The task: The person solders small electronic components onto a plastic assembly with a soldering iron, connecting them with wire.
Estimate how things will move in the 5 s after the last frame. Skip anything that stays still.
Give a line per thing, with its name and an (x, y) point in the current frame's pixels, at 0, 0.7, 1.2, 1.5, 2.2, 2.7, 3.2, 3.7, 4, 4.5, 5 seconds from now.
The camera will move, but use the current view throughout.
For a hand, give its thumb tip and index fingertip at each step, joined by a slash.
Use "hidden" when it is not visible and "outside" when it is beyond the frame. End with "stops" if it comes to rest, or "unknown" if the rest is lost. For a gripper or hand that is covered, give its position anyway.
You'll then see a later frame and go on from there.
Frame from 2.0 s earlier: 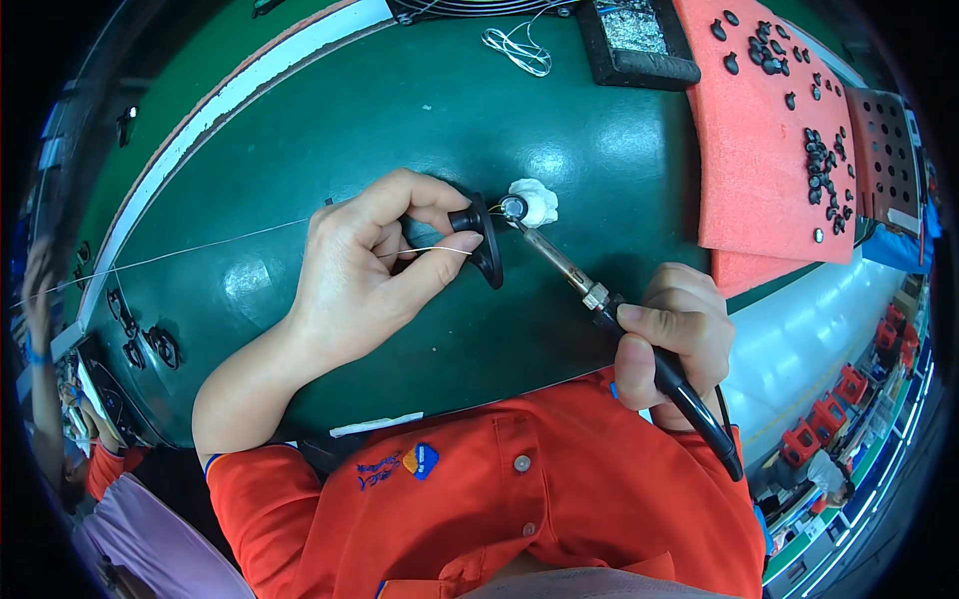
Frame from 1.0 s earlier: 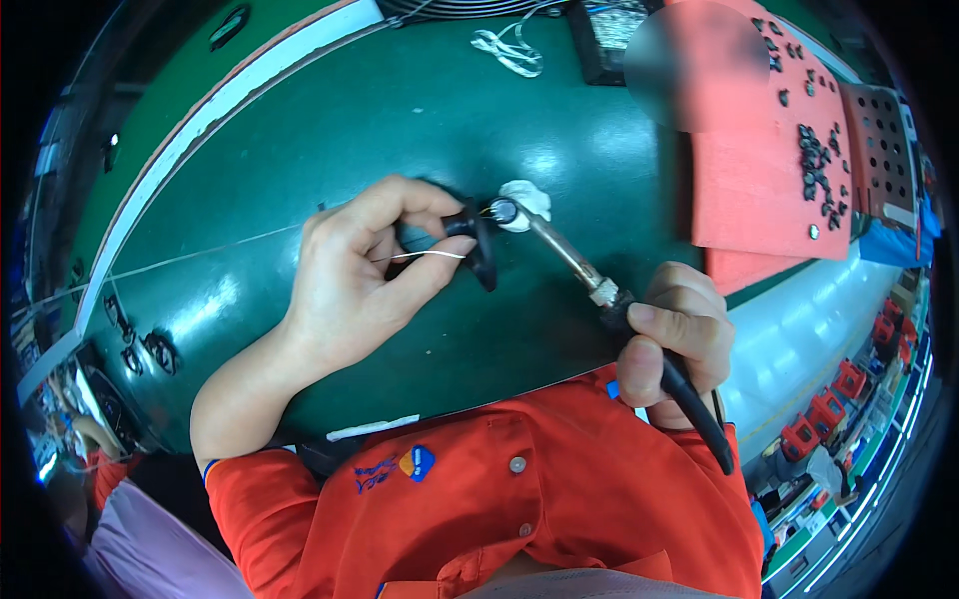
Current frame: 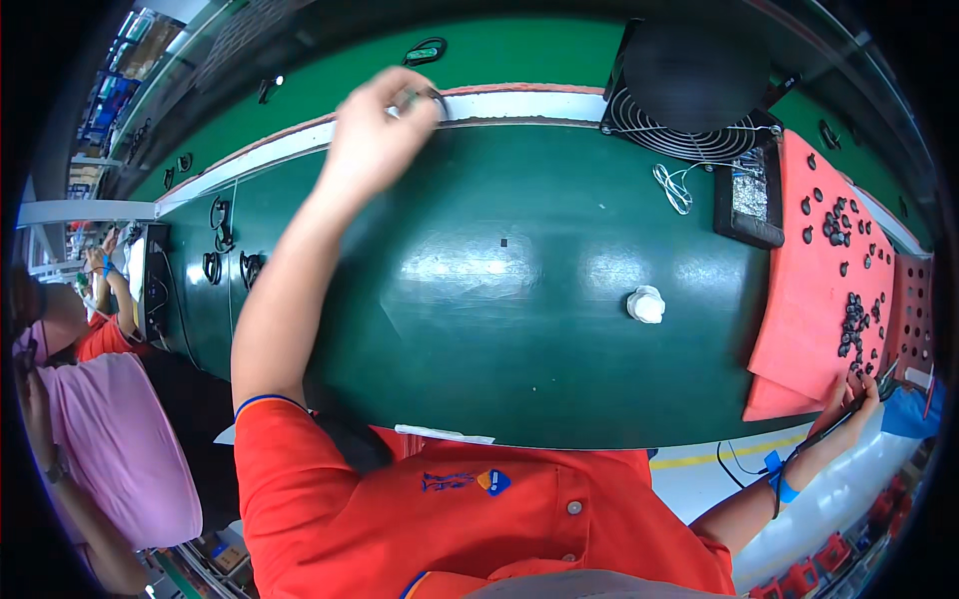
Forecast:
soldering iron: (854, 404) (796, 355) (685, 292) (687, 288) (690, 401) (687, 400) (689, 401) (705, 378) (713, 344) (703, 314) (695, 304)
solder wire: (458, 212) (319, 99) (441, 171) (466, 187) (475, 236) (479, 237) (485, 235) (451, 202) (466, 207) (469, 236) (480, 238)
black ear-hook earphone: (424, 105) (392, 86) stops
black ear-hook earphone: (426, 51) (481, 80) (585, 257) (600, 270) (598, 250) (598, 250) (598, 250) (582, 264) (601, 291) (622, 327) (622, 332)
small black button battery: hidden (744, 348) (638, 300) (639, 301) stops
left hand: (433, 108)/(426, 94) (459, 97)/(468, 77) (544, 265)/(561, 261) (574, 273)/(595, 262) (595, 301)/(592, 299) (596, 304)/(595, 301) (598, 299)/(596, 294) (571, 269)/(585, 237) (593, 299)/(615, 258) (606, 328)/(631, 294) (601, 335)/(623, 302)
right hand: (847, 382)/(863, 375) (741, 357)/(772, 346) (653, 307)/(662, 287) (657, 302)/(669, 281) (685, 407)/(700, 401) (688, 412)/(702, 399) (687, 409)/(702, 399) (682, 414)/(713, 378) (655, 362)/(686, 345) (641, 333)/(681, 316) (648, 329)/(679, 315)

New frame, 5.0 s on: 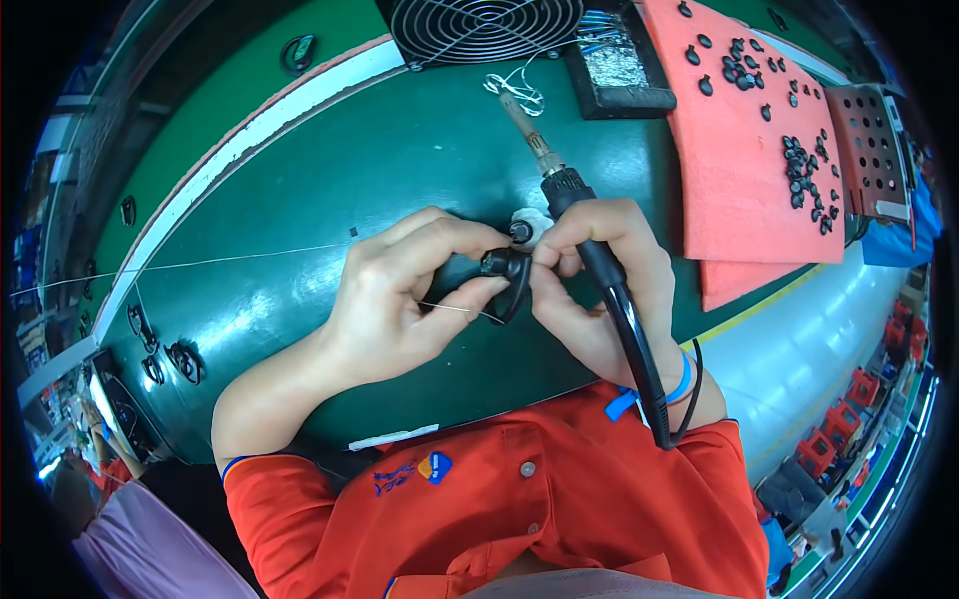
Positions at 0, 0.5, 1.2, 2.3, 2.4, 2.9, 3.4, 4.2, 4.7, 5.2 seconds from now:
soldering iron: (578, 214) (636, 259) (611, 321) (616, 316) (618, 319) (619, 327) (613, 328) (629, 330) (805, 243) (829, 229)
solder wire: (312, 249) (311, 241) (313, 242) (315, 241) (316, 241) (316, 242) (315, 242) (319, 243) (304, 244) (261, 238)
black ear-hook earphone: (508, 276) (486, 244) (494, 246) (497, 242) (498, 242) (500, 244) (501, 244) (512, 242) (520, 242) (354, 255)
small black button battery: (520, 231) (520, 231) (520, 231) (520, 231) (520, 231) (520, 231) (520, 231) (520, 231) (520, 231) (451, 208)
left hand: (487, 287)/(494, 244) (475, 265)/(476, 219) (472, 269)/(471, 218) (479, 265)/(475, 220) (479, 265)/(475, 220) (479, 267)/(478, 223) (479, 267)/(477, 226) (486, 267)/(483, 225) (457, 269)/(469, 218) (431, 222)/(430, 190)
right hand: (537, 262)/(556, 236) (604, 319)/(608, 273) (603, 332)/(621, 322) (608, 325)/(627, 318) (610, 329)/(630, 322) (612, 338)/(629, 329) (609, 338)/(625, 328) (622, 337)/(637, 330) (778, 229)/(782, 214) (808, 208)/(823, 200)

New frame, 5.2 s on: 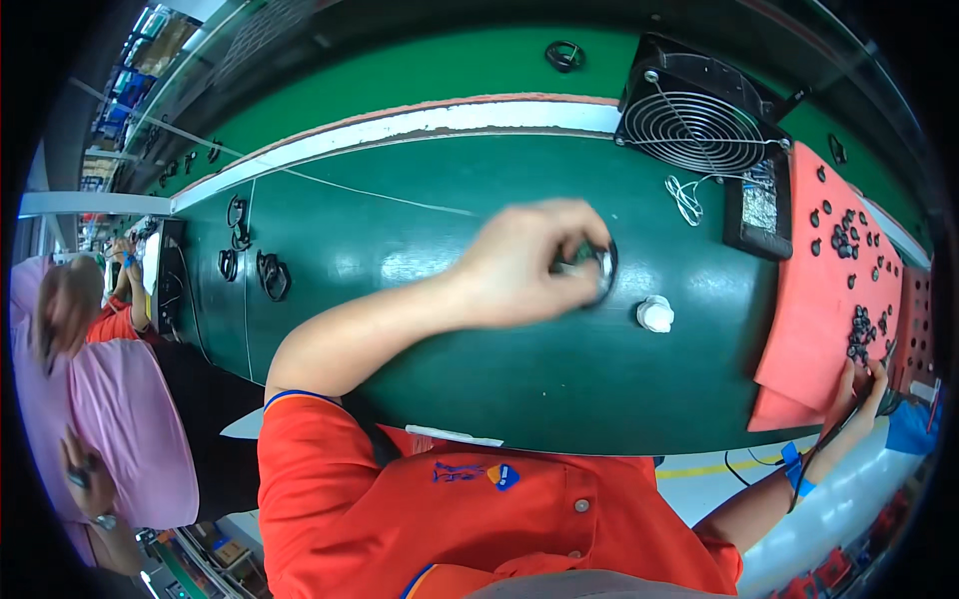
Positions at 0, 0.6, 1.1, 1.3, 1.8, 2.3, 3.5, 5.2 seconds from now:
soldering iron: (865, 389) (856, 392) (729, 315) (705, 295) (701, 292) (725, 297) (727, 360) (692, 399)
solder wire: (427, 207) (366, 78) (355, 59) (356, 60) (348, 58) (486, 177) (487, 230) (484, 233)
black ear-hook earphone: (590, 270) (434, 59) (434, 59) (434, 59) (434, 59) (434, 59) hidden hidden
black ear-hook earphone: (563, 55) (563, 55) (559, 63) (548, 67) (521, 70) (687, 278) (636, 302) (628, 307)
small black button battery: hidden (817, 371) (665, 321) (645, 308) stops
left hand: (580, 267)/(591, 241) (510, 69)/(516, 46) (535, 66)/(538, 32) (522, 69)/(534, 34) (501, 67)/(520, 36) (616, 240)/(641, 211) (603, 303)/(617, 276) (599, 310)/(612, 280)
right hand: (854, 367)/(869, 363) (819, 381)/(843, 380) (682, 325)/(705, 313) (662, 312)/(684, 298) (660, 313)/(678, 295) (671, 309)/(700, 286) (686, 377)/(702, 353) (689, 407)/(704, 395)

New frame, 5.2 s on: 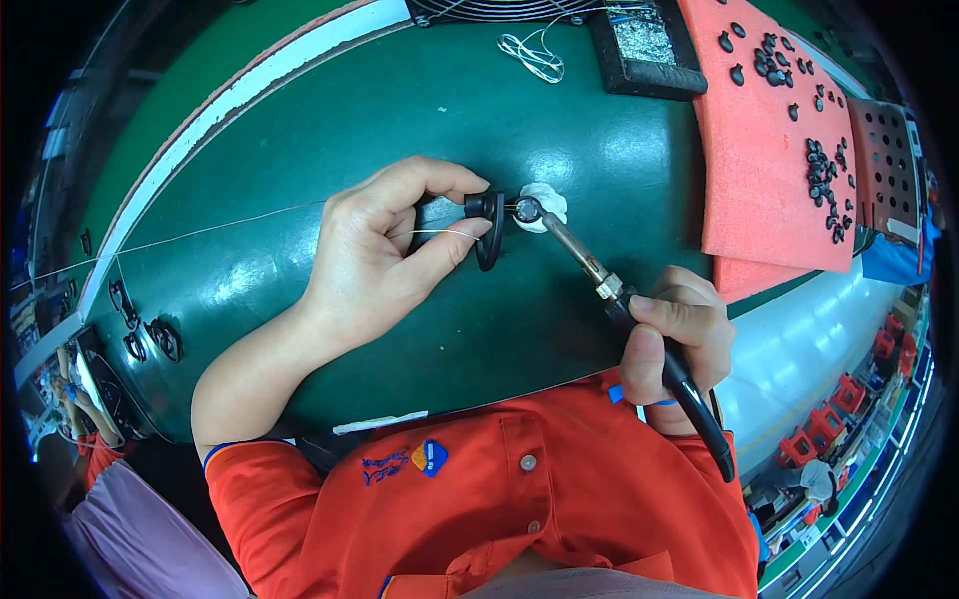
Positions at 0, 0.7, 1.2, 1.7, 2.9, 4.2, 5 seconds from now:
soldering iron: (625, 311) (625, 321) (621, 319) (630, 323) (843, 233) (845, 247) (786, 205)
solder wire: (292, 208) (297, 207) (298, 206) (300, 209) (200, 167) hidden (219, 24)
black ear-hook earphone: (487, 223) (489, 227) (490, 227) (491, 229) (414, 72) (238, 42) (238, 42)
black ear-hook earphone: (120, 298) (120, 298) (120, 298) (120, 298) (120, 298) (129, 307) (130, 247)
small black button battery: hidden hidden hidden hidden hidden (790, 213) (716, 193)
left hand: (469, 232)/(470, 190) (471, 235)/(476, 195) (467, 234)/(476, 194) (476, 238)/(476, 200) (370, 87)/(361, 69) (119, 313)/(109, 305) (266, 153)/(263, 149)
right hand: (623, 323)/(640, 302) (620, 337)/(637, 320) (615, 329)/(632, 318) (623, 334)/(637, 321) (842, 211)/(859, 201) (792, 228)/(825, 221) (737, 208)/(763, 189)

